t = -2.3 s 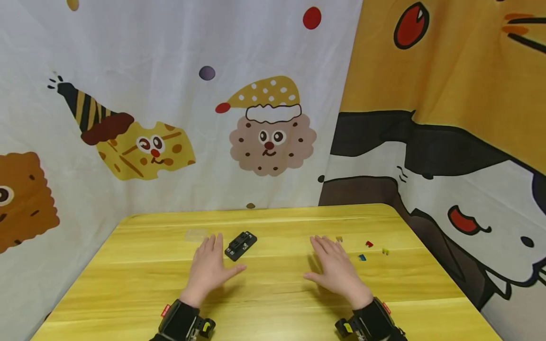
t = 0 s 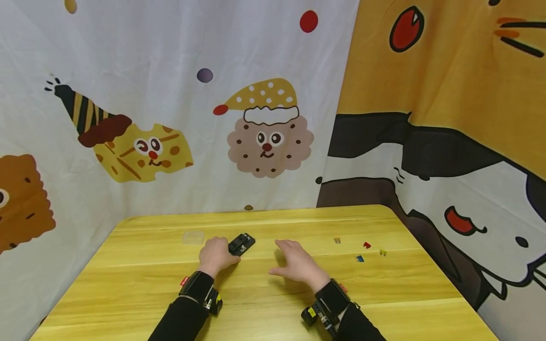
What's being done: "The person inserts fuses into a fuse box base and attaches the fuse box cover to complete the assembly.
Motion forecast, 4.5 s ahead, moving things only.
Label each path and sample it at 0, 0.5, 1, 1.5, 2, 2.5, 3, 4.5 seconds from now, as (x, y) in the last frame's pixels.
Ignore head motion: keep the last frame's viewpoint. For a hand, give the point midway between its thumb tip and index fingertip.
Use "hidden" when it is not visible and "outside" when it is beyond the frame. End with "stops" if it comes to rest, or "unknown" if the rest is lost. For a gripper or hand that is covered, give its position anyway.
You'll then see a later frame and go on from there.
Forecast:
black fuse box base: (241, 245) (243, 247) (253, 250) (263, 256) (271, 262) (277, 266) stops
left hand: (235, 257) (236, 258) (246, 261) (254, 265) (264, 269) (269, 272) stops
right hand: (275, 257) (273, 256) (271, 253) (277, 255) (285, 266) (291, 271) (292, 273) (296, 267)

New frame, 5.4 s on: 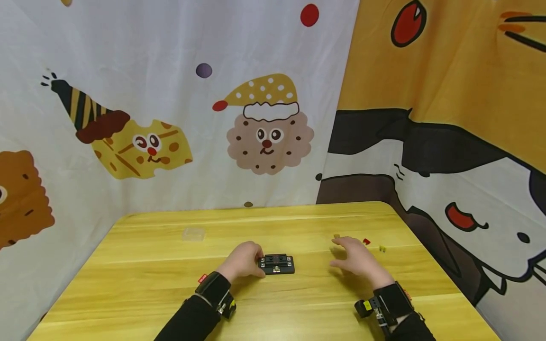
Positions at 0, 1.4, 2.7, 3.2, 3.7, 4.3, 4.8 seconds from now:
right hand: (335, 253) (376, 244) (388, 248) stops

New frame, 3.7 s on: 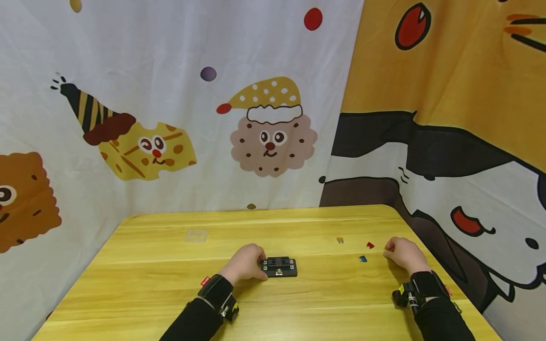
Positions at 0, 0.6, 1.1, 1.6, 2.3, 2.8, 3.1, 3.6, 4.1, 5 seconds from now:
yellow blade fuse: (386, 252) (387, 251) (387, 252) (385, 249) (368, 247) (349, 242) (338, 242) (318, 245) (307, 247) (285, 253)
right hand: (392, 253) (392, 255) (394, 255) (393, 252) (375, 244) (355, 240) (342, 240) (322, 244) (310, 246) (287, 252)

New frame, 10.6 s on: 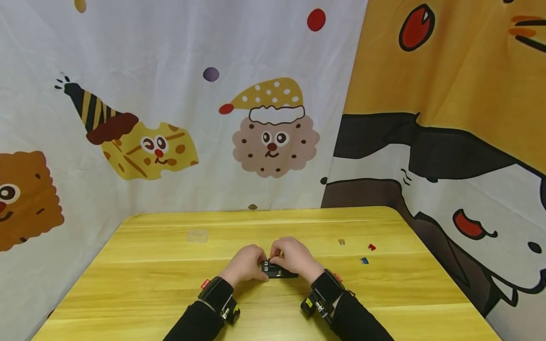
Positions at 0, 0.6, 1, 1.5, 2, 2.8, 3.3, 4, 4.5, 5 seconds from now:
right hand: (275, 261) (290, 256) (309, 254) (332, 250) (352, 248) (368, 246) (376, 245) stops

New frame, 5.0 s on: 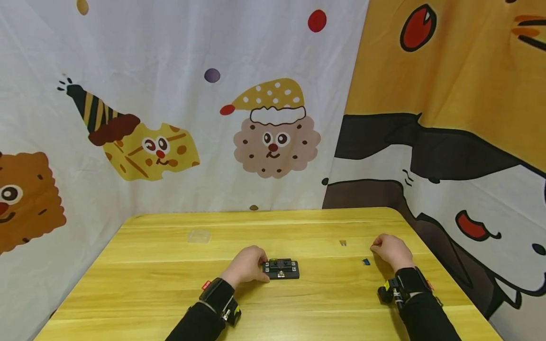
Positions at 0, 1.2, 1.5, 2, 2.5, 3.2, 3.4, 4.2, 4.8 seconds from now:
red blade fuse: (372, 247) (373, 246) (373, 246) (373, 247) (373, 246) (362, 241) (355, 240) (331, 241) (314, 244)
right hand: (379, 250) (378, 251) (378, 251) (379, 252) (379, 251) (367, 245) (360, 244) (336, 245) (318, 249)

